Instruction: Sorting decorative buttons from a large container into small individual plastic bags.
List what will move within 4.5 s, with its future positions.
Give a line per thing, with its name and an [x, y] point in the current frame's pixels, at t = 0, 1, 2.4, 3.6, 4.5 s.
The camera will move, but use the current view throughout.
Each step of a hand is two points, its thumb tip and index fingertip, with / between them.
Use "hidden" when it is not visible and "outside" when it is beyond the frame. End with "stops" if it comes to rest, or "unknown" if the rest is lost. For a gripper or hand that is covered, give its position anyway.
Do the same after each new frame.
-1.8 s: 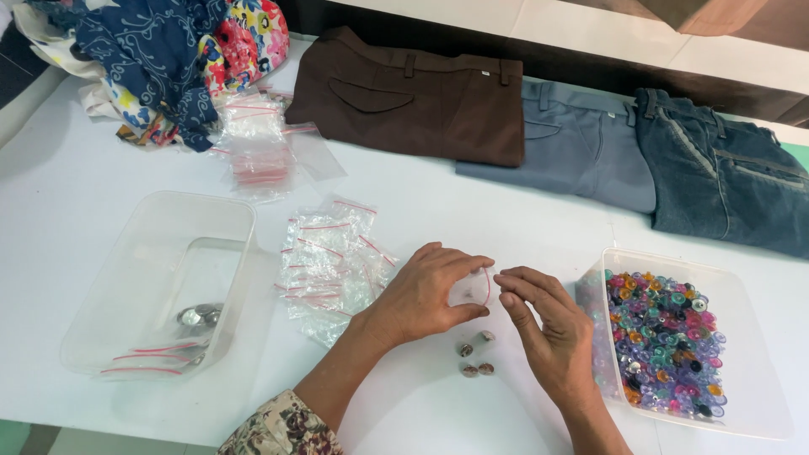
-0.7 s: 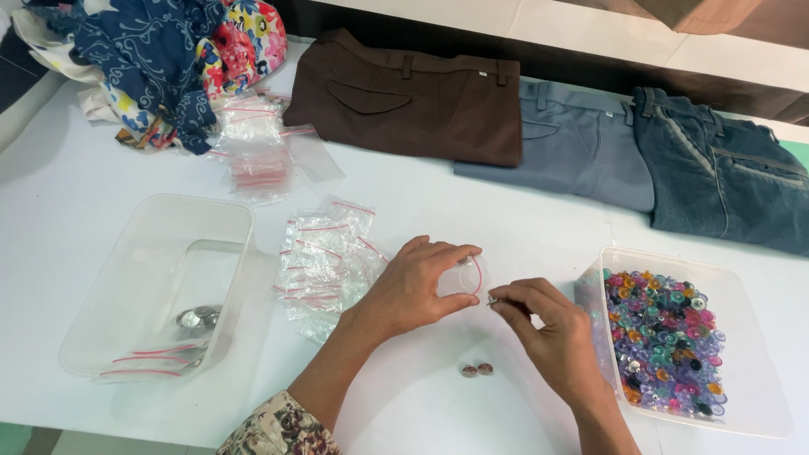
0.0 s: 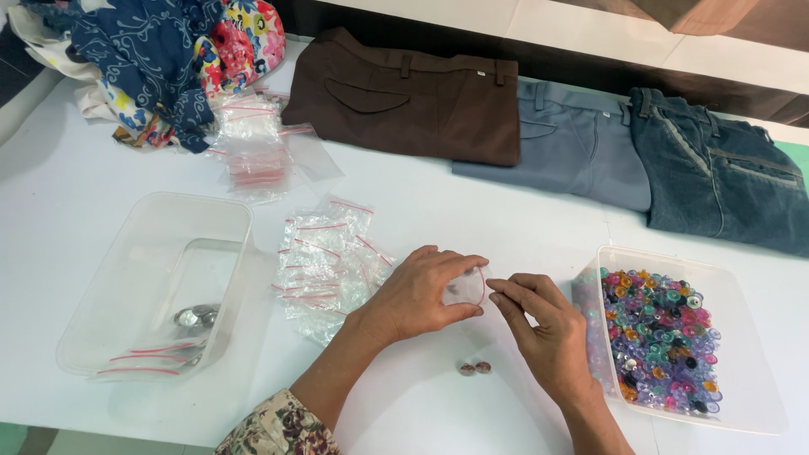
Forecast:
small clear zip bag with red seal: [465, 287] [459, 276] [467, 265] [499, 271] [498, 262]
left hand: [481, 314]/[485, 267] [474, 301]/[478, 255] [490, 275]/[468, 247] [485, 309]/[495, 258] [491, 295]/[497, 288]
right hand: [498, 299]/[493, 283] [486, 332]/[479, 323] [469, 312]/[480, 269] [505, 290]/[506, 302] [506, 287]/[497, 273]

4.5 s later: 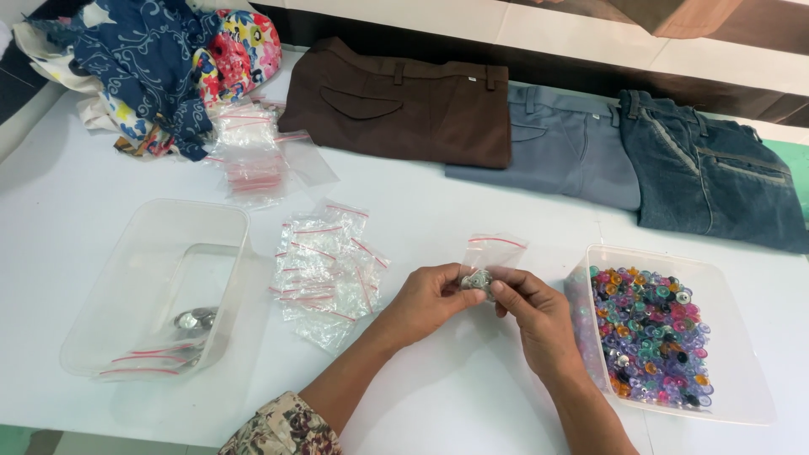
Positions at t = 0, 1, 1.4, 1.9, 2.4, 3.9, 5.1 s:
small clear zip bag with red seal: [488, 262] [481, 266] [489, 264] [497, 272] [501, 278] [492, 279] [476, 299]
left hand: [481, 294]/[488, 287] [479, 281]/[481, 287] [480, 277]/[478, 282] [485, 288]/[479, 298] [485, 294]/[480, 301] [485, 282]/[483, 281] [483, 280]/[479, 286]
right hand: [497, 287]/[488, 273] [491, 291]/[479, 284] [496, 288]/[484, 280] [497, 289]/[492, 286] [502, 287]/[498, 284] [475, 302]/[484, 296] [498, 290]/[494, 288]

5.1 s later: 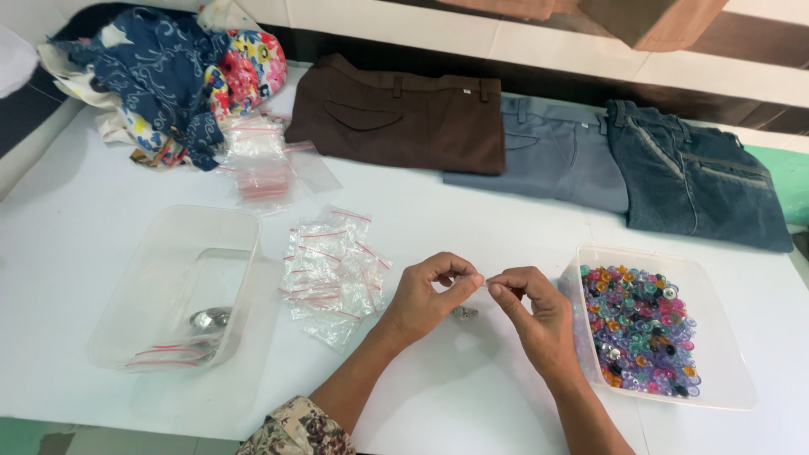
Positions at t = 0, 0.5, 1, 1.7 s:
small clear zip bag with red seal: [473, 298] [315, 314] [148, 299] [187, 309]
left hand: [478, 280]/[475, 285] [321, 286]/[319, 287] [134, 272]/[137, 264] [171, 308]/[182, 305]
right hand: [493, 289]/[489, 287] [356, 288]/[357, 290] [168, 272]/[171, 261] [199, 305]/[197, 299]

